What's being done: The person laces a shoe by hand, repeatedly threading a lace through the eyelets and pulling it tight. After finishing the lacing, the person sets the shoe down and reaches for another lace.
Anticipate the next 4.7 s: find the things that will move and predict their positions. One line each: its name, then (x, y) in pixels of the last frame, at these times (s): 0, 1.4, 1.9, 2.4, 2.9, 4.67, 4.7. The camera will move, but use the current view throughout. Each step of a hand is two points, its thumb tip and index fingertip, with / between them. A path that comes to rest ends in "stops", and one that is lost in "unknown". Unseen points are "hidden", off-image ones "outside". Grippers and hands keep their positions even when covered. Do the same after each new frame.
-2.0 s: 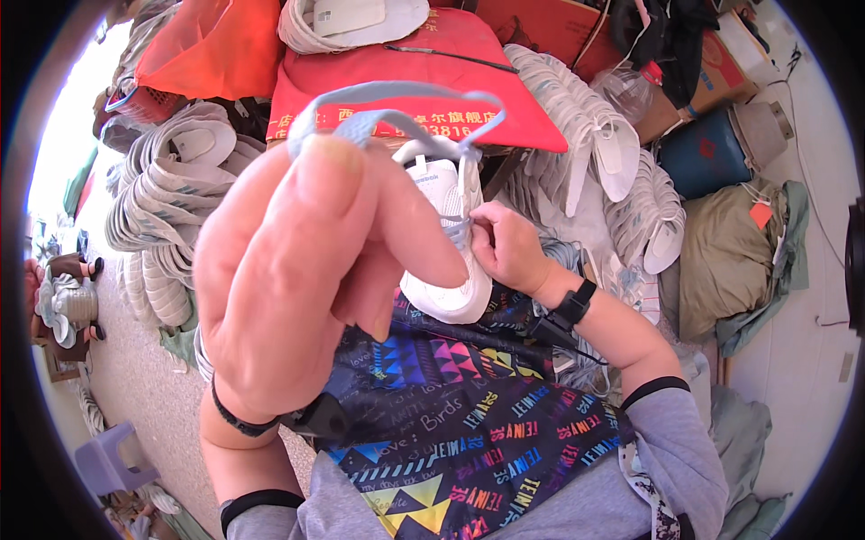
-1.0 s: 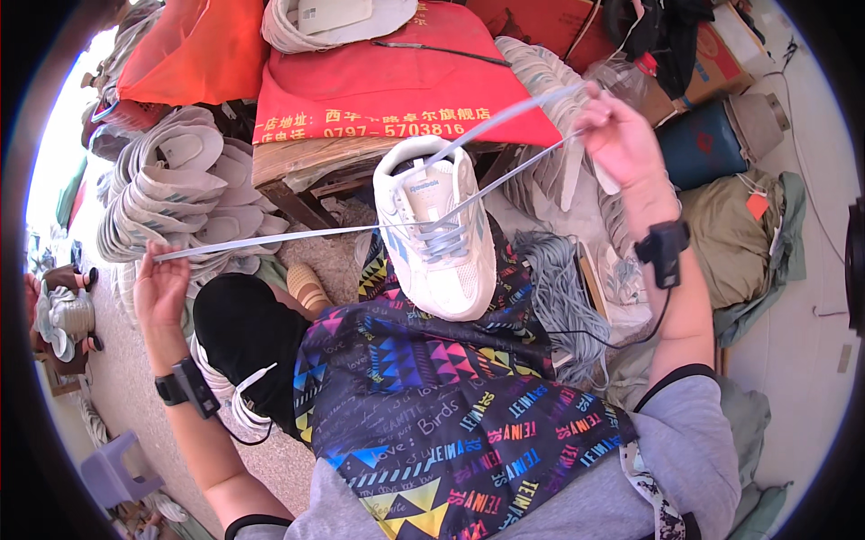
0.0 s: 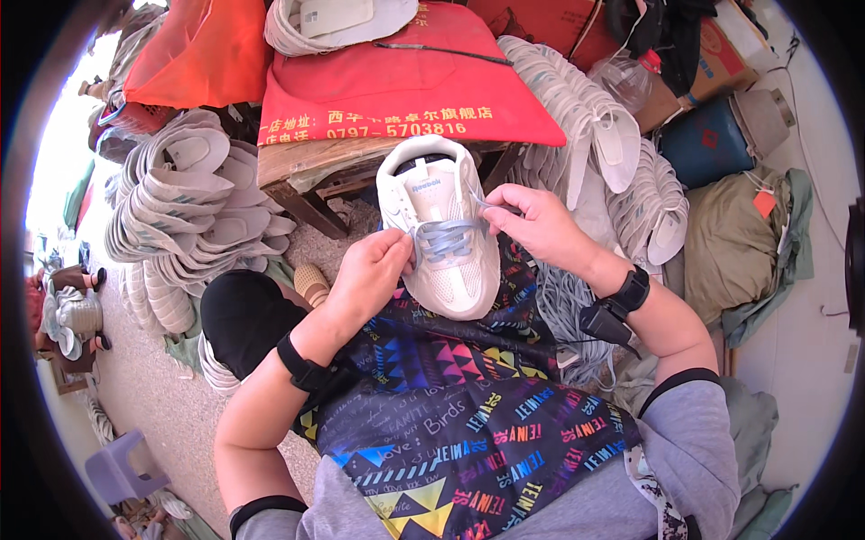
light blue shoelace: (443, 236) (442, 240) (441, 241) (419, 242) (417, 245) (447, 224) (448, 225)
left hand: (405, 238)/(412, 255) (405, 221)/(411, 194) (410, 231)/(400, 231) (350, 195)/(375, 214) (366, 240)/(381, 227) (414, 224)/(408, 217) (417, 225)/(411, 218)
right hand: (489, 211)/(485, 213) (472, 208)/(459, 184) (459, 214)/(465, 207) (451, 213)/(448, 202) (455, 217)/(443, 199) (420, 154)/(413, 135) (423, 155)/(416, 136)

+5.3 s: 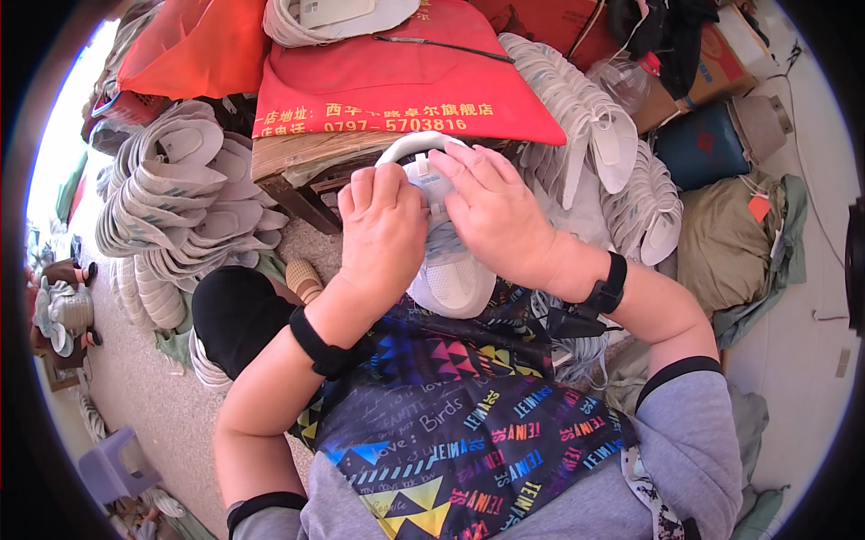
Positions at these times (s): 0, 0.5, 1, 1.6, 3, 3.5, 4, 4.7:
light blue shoelace: (439, 232) (441, 234) (443, 233) (451, 219) (439, 221) (435, 220) (432, 222) (437, 232)
left hand: (417, 213)/(417, 204) (418, 216)/(415, 205) (419, 220)/(412, 205) (414, 256)/(407, 253) (302, 191)/(302, 220) (145, 230)/(150, 248) (102, 270)/(105, 252) (399, 228)/(392, 218)
right hand: (461, 215)/(456, 194) (463, 212)/(462, 198) (472, 203)/(478, 193) (660, 102)/(663, 91) (488, 229)/(494, 221) (493, 187)/(499, 178) (481, 213)/(479, 201) (458, 217)/(459, 206)

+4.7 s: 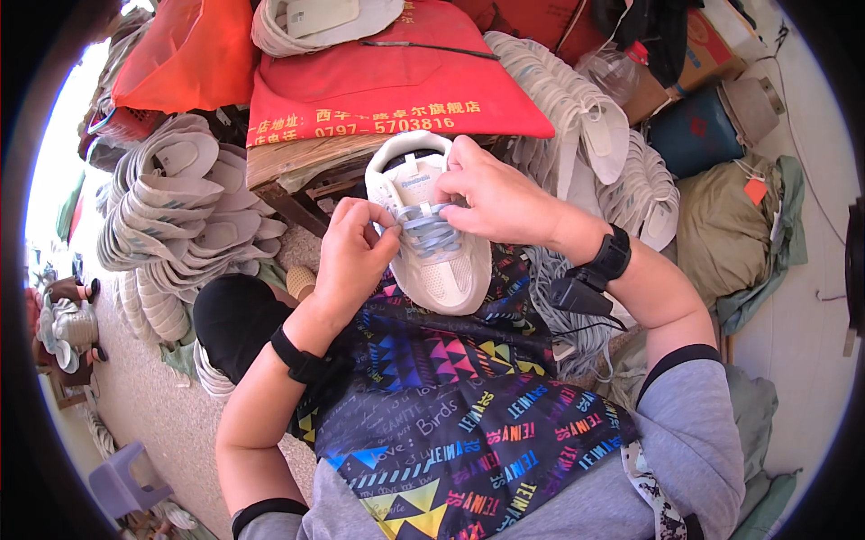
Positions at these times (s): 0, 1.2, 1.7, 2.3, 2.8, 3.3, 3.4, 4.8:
light blue shoelace: (430, 231) (431, 220) (425, 221) (428, 227) (427, 229) (429, 231) (429, 232) (414, 214)
left hand: (393, 230)/(385, 220) (205, 204)/(216, 196) (113, 307)/(112, 287) (354, 206)/(366, 204) (393, 219)/(396, 243) (390, 221)/(392, 192) (389, 225)/(392, 198) (299, 153)/(314, 154)
right hand: (450, 215)/(450, 204) (507, 139)/(498, 139) (668, 131)/(667, 119) (459, 196)/(462, 200) (456, 202)/(462, 199) (455, 194)/(444, 178) (457, 197)/(446, 180) (537, 49)/(518, 43)

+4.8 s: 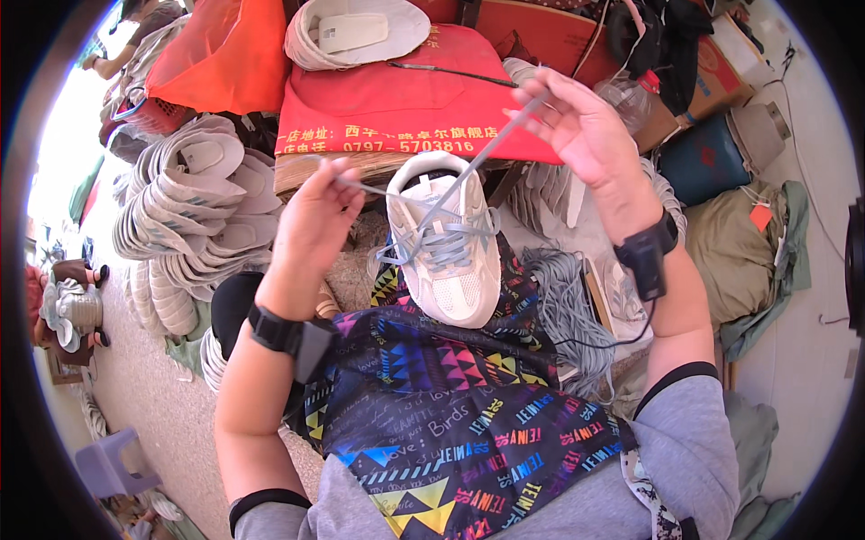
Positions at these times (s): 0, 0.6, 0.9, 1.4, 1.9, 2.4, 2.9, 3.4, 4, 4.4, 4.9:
left hand: (331, 163)/(344, 166) (183, 213)/(193, 204) (221, 200)/(232, 191) (393, 223)/(407, 234) (404, 228)/(405, 248) (410, 227)/(398, 245) (412, 226)/(395, 236) (402, 223)/(406, 208) (410, 216)/(405, 212) (440, 153)/(445, 163) (416, 105)/(433, 113)
right hand: (556, 81)/(539, 75) (677, 104)/(674, 94) (626, 109)/(625, 97) (480, 209)/(484, 205) (475, 219)/(467, 194) (477, 221)/(459, 200) (480, 221)/(461, 200) (481, 202)/(471, 186) (470, 201)/(474, 197) (450, 106)/(445, 116) (460, 207)/(463, 193)

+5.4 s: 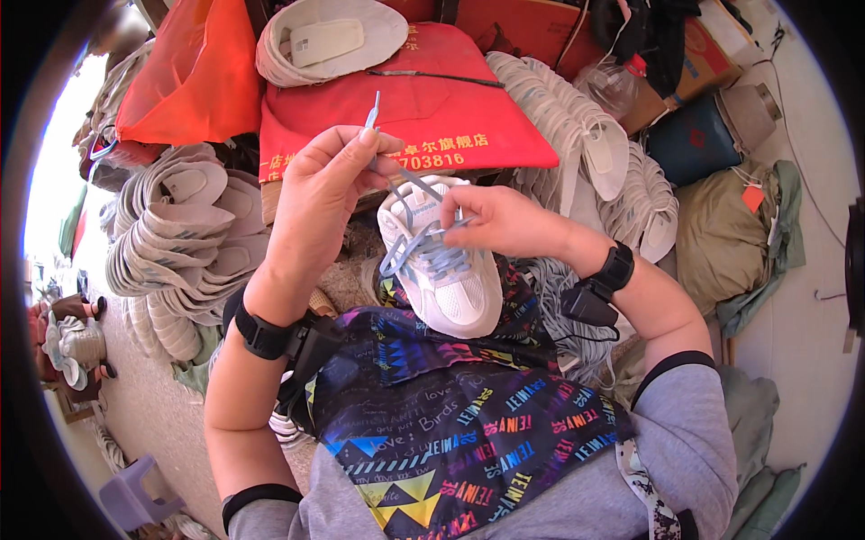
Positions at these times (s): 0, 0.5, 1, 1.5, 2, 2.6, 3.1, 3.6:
left hand: (365, 132)/(386, 138) (324, 53)/(368, 63) outside (406, 245)/(406, 228) (351, 209)/(360, 198) (231, 204)/(238, 180) (193, 230)/(194, 206) (189, 228)/(194, 209)
right hand: (454, 227)/(452, 223) (485, 231)/(482, 228) (406, 212)/(386, 203) (511, 81)/(489, 96) (596, 65)/(576, 63) (458, 222)/(457, 215) (453, 205)/(456, 195) (463, 203)/(465, 198)

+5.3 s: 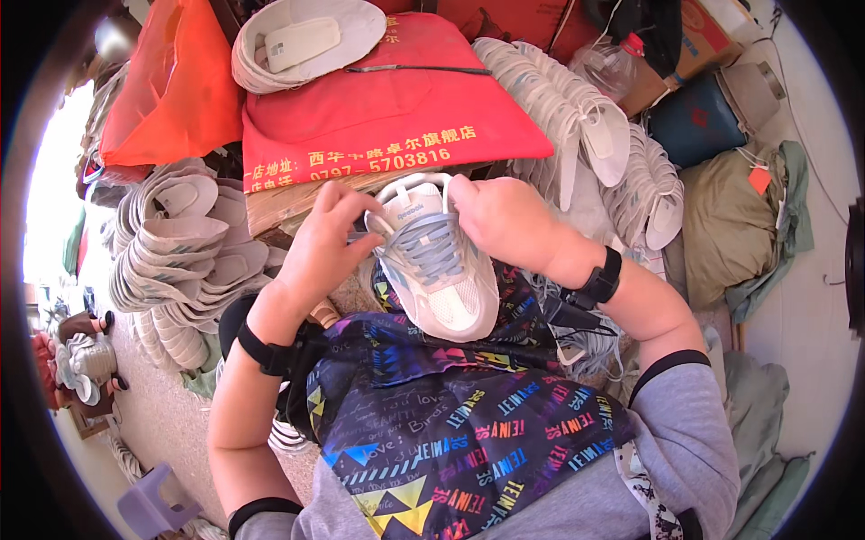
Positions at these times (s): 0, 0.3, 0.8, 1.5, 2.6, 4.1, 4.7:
left hand: (370, 227)/(361, 212) (384, 237)/(382, 228) (393, 180)/(383, 185) (384, 228)/(375, 221) (384, 256)/(392, 244) (400, 302)/(394, 294) (387, 268)/(371, 218)
right hand: (466, 211)/(465, 197) (457, 211)/(451, 191) (454, 205)/(457, 195) (441, 208)/(444, 201) (466, 213)/(454, 221) (469, 239)/(468, 221) (473, 287)/(478, 275)

